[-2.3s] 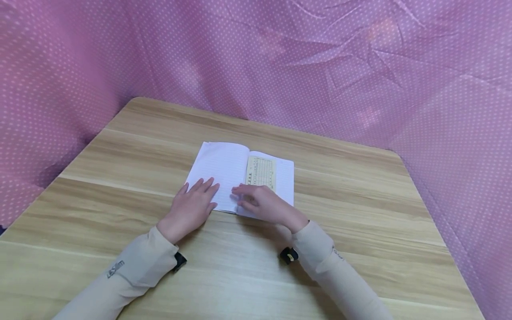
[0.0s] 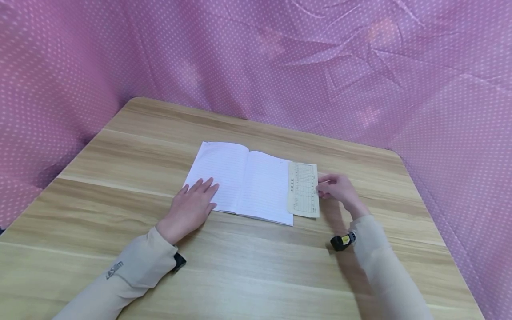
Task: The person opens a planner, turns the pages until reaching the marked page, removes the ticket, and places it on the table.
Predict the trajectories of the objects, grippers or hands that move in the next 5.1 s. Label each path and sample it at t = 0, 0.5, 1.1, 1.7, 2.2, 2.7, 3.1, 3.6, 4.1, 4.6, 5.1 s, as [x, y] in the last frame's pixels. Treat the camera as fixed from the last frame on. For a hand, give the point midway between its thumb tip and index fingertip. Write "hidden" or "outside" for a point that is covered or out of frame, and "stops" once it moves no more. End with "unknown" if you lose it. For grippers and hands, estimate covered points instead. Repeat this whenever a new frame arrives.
pale yellow paper ticket: [303, 189] [315, 191] [315, 192] [317, 189] stops
lined planner notebook with green cover: [243, 182] [243, 182] [243, 182] [243, 182] [243, 182] [243, 182] [243, 182] [248, 181] [258, 186] [266, 184] [269, 185]
right hand: [313, 185] [325, 187] [325, 187] [296, 205] [278, 221] [279, 221] [279, 222] [277, 216] [260, 167] [275, 159] [285, 191]

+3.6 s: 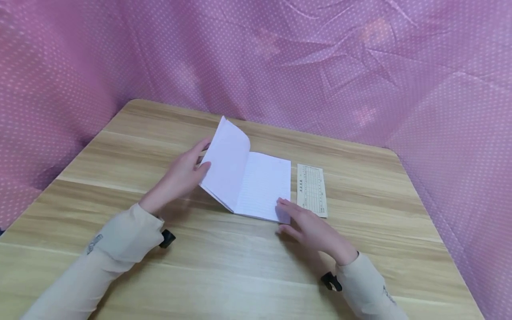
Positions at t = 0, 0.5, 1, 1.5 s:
lined planner notebook with green cover: [244, 180] [254, 185] [262, 183] [266, 184]
left hand: [207, 149] [249, 151] [265, 172] [245, 198]
right hand: [274, 214] [256, 166] [271, 158] [282, 190]

